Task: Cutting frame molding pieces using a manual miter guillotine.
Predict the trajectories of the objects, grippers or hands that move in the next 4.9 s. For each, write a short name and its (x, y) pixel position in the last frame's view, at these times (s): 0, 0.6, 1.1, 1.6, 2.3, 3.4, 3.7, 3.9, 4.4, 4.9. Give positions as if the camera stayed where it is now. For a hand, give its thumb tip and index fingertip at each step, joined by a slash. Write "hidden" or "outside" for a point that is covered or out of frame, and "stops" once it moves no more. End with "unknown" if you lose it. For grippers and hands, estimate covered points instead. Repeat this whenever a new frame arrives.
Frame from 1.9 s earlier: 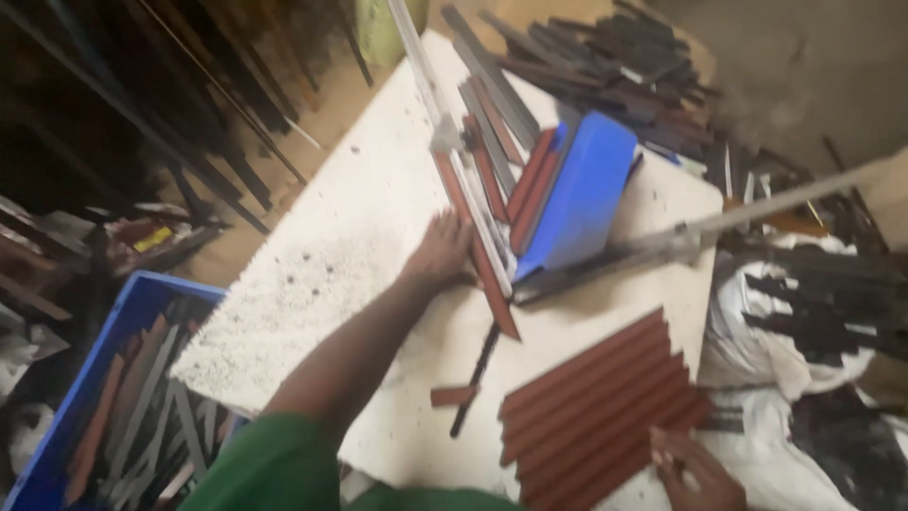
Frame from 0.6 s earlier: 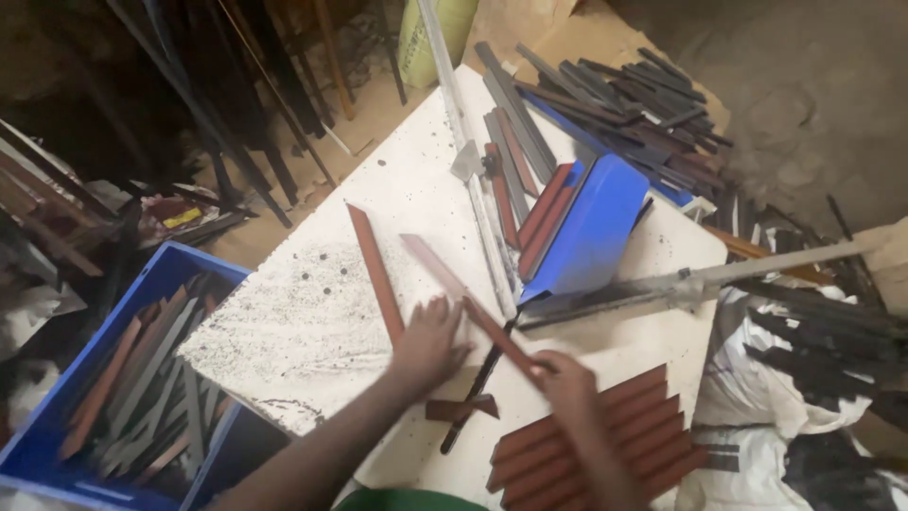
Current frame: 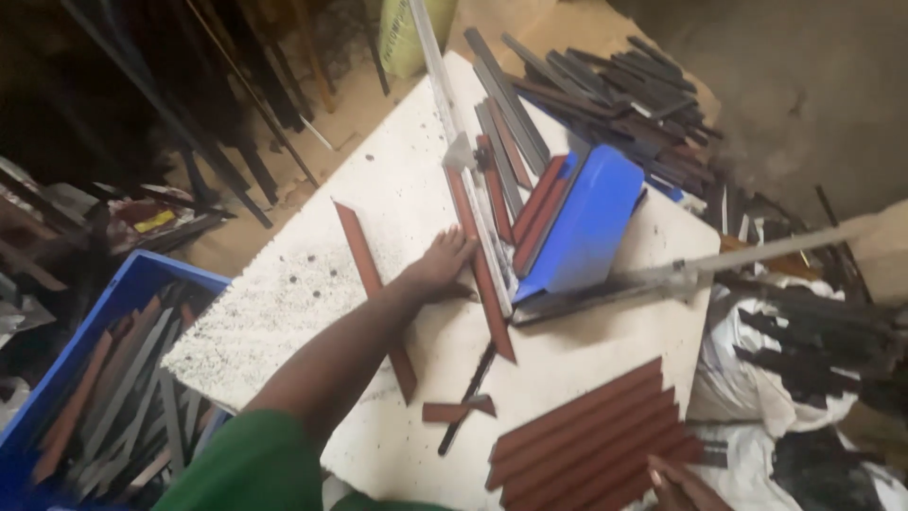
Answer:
red-brown molding strip: (480, 264) (473, 244) (371, 304) (298, 323) stops
red-brown molding strip: (577, 403) (577, 403) (555, 437) (461, 322) (477, 254) (336, 313) (317, 321) stops
red-brown molding strip: (576, 422) (576, 422) (576, 422) (576, 422) (576, 422) (497, 326) (459, 317) (461, 294) (470, 260) (425, 268)
red-brown molding strip: (580, 439) (580, 439) (580, 439) (580, 439) (580, 439) (580, 439) (580, 439) (580, 439) (580, 439) (551, 476)
left hand: (474, 282)/(478, 240) (481, 285)/(479, 216) (409, 362)/(401, 309) (468, 343)/(458, 301) (480, 292)/(479, 225) (395, 373)/(395, 329) (464, 338)/(456, 302) (461, 301)/(467, 274) (475, 299)/(471, 236) (440, 316)/(437, 269)
right hand: (652, 466)/(649, 454) (644, 440)/(643, 421) (628, 405)/(625, 386) (534, 396)/(536, 380) (652, 484)/(650, 470) (561, 389)/(566, 372) (538, 425)/(541, 407) (607, 477)/(607, 463) (646, 494)/(649, 476) (624, 446)/(615, 413)

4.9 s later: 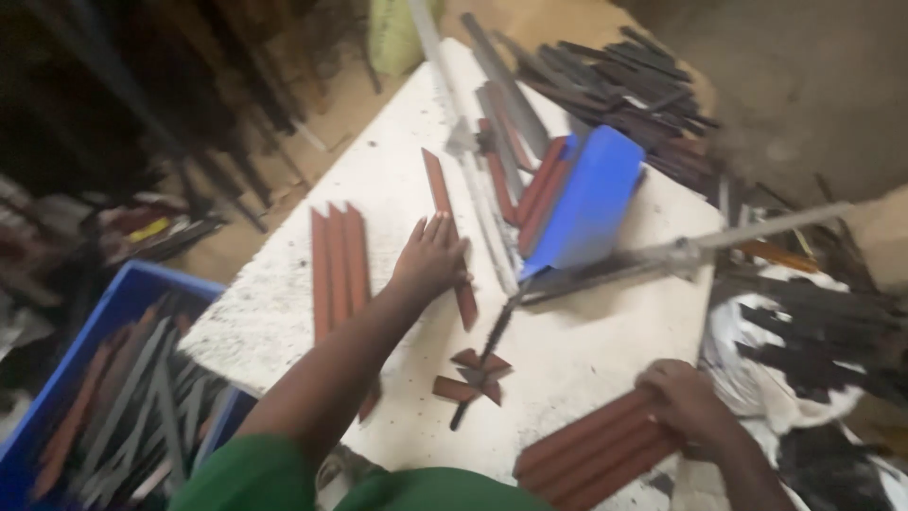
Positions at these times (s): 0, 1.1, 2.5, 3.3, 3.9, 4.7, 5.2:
red-brown molding strip: (451, 241) (365, 293) stops
red-brown molding strip: (592, 426) (485, 249) (362, 293) (354, 293) stops
red-brown molding strip: (599, 443) (599, 443) (544, 321) (482, 242) (470, 241) (386, 283) (386, 283)
red-brown molding strip: (607, 460) (607, 460) (607, 460) (607, 460) (596, 454) (466, 289) (481, 247)
left hand: (469, 286)/(463, 242) (479, 253)/(481, 222) (427, 335)/(426, 305) (492, 282)/(486, 224) (482, 278)/(480, 223) (477, 313)/(466, 281) (478, 274)/(478, 227)
right hand: (654, 404)/(643, 374) (694, 453)/(696, 439) (603, 370)/(606, 363) (679, 456)/(679, 444) (665, 430)/(652, 400) (541, 387)/(543, 363) (678, 472)/(678, 459)

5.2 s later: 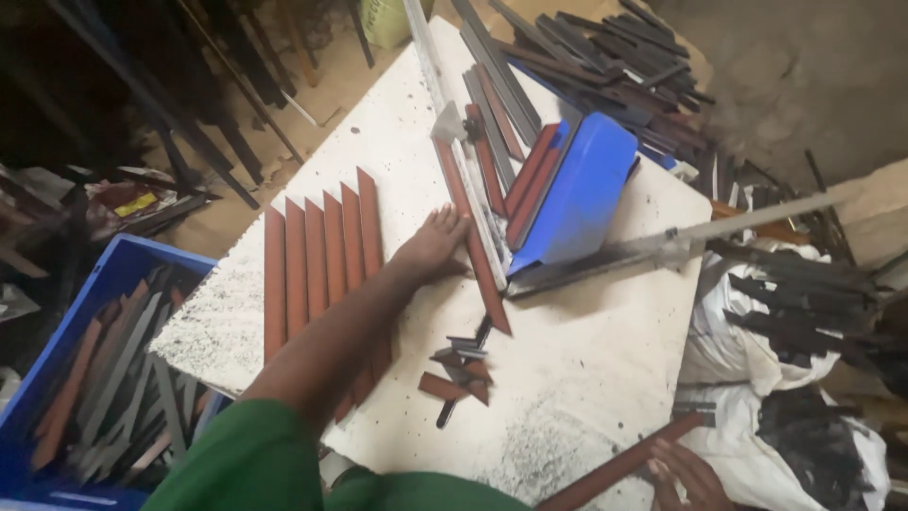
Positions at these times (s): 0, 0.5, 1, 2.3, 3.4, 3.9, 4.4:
red-brown molding strip: (275, 304) (275, 304) (275, 304) (275, 304) (130, 396) hidden hidden
red-brown molding strip: (298, 298) (298, 298) (298, 298) (298, 298) (113, 417) hidden hidden
red-brown molding strip: (318, 295) (318, 295) (318, 295) (318, 295) (147, 401) hidden hidden
red-brown molding strip: (338, 288) (338, 288) (338, 288) (338, 288) (165, 396) hidden hidden
red-brown molding strip: (356, 280) (356, 280) (356, 280) (356, 280) (195, 381) hidden hidden
red-brown molding strip: (375, 267) (375, 267) (375, 267) (375, 267) (280, 323) hidden hidden
red-brown molding strip: (472, 238) (469, 219) (417, 259) (380, 263) (333, 290) hidden hidden
red-brown molding strip: (620, 467) (620, 467) (619, 488) (467, 254) (324, 297) hidden hidden
left hand: (469, 266)/(470, 217) (479, 259)/(474, 197) (447, 313)/(434, 261) (466, 276)/(461, 212) (361, 303)/(354, 263) (100, 387)/(81, 332) outside
right hand: (662, 465)/(662, 452) (677, 480)/(683, 466) (677, 450)/(670, 427) (673, 488)/(686, 472) unknown

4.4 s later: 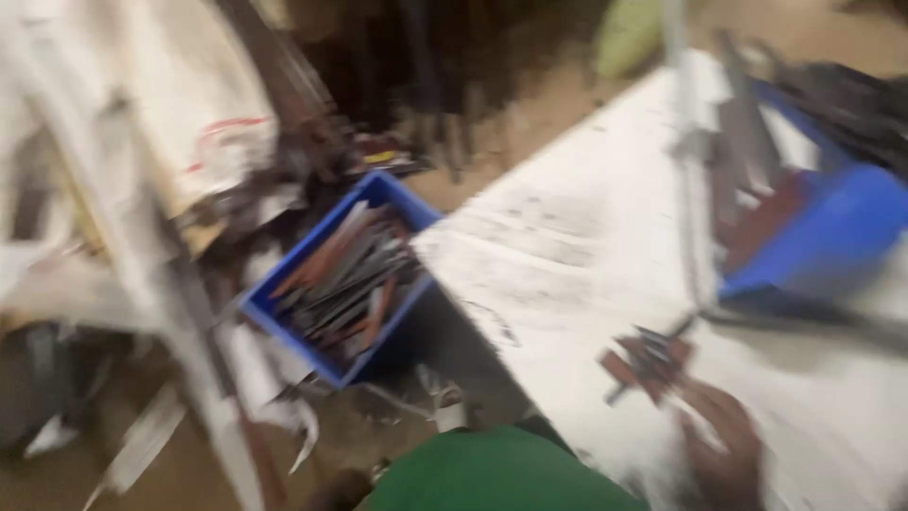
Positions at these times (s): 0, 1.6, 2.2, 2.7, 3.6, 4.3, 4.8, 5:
blue plastic crate: (348, 280) (348, 280) (348, 280) (329, 258) (347, 255) stops
left hand: (375, 457)/(371, 456) outside (270, 484)/(272, 484) (299, 355)/(301, 347) (329, 286)/(311, 263) (331, 311)/(321, 287) (324, 281)/(305, 271) (333, 288)/(308, 265)

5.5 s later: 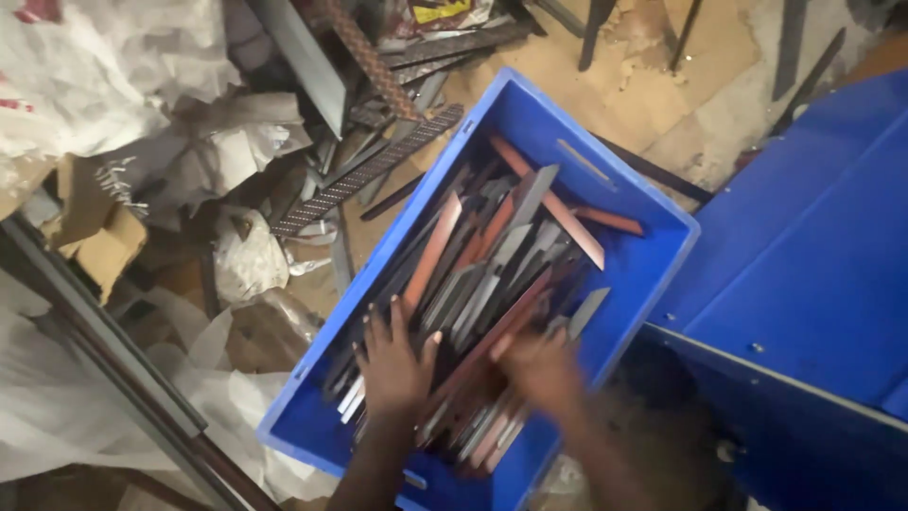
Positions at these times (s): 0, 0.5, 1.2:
short orange-red molding strip: (556, 210) (568, 268) hidden
short red molding strip: (603, 219) (603, 219) (583, 220)
left hand: (443, 341)/(395, 297) (471, 388)/(486, 356) (395, 482)/(395, 440)
right hand: (503, 348)/(520, 335) (576, 332)/(579, 333) (599, 247)/(611, 220)

